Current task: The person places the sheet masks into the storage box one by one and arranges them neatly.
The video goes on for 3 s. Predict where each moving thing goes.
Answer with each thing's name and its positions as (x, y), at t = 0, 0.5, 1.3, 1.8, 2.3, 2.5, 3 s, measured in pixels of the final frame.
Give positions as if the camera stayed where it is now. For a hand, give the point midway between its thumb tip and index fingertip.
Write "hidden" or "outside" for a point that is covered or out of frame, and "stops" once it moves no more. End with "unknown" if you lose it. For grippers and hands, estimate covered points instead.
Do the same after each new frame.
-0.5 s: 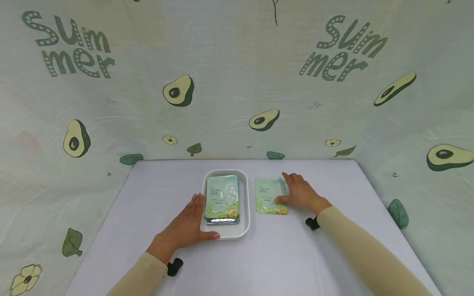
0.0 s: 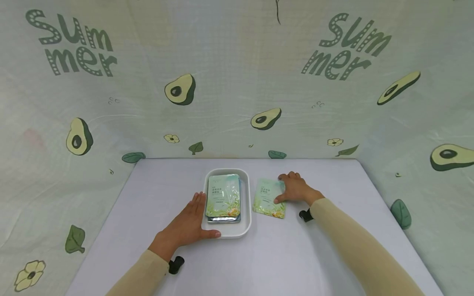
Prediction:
light green sheet mask packet: (270, 198) (269, 200) (267, 197) (270, 193) (269, 180) (258, 180) (227, 189)
right hand: (278, 191) (276, 192) (275, 186) (279, 181) (279, 168) (268, 169) (235, 176)

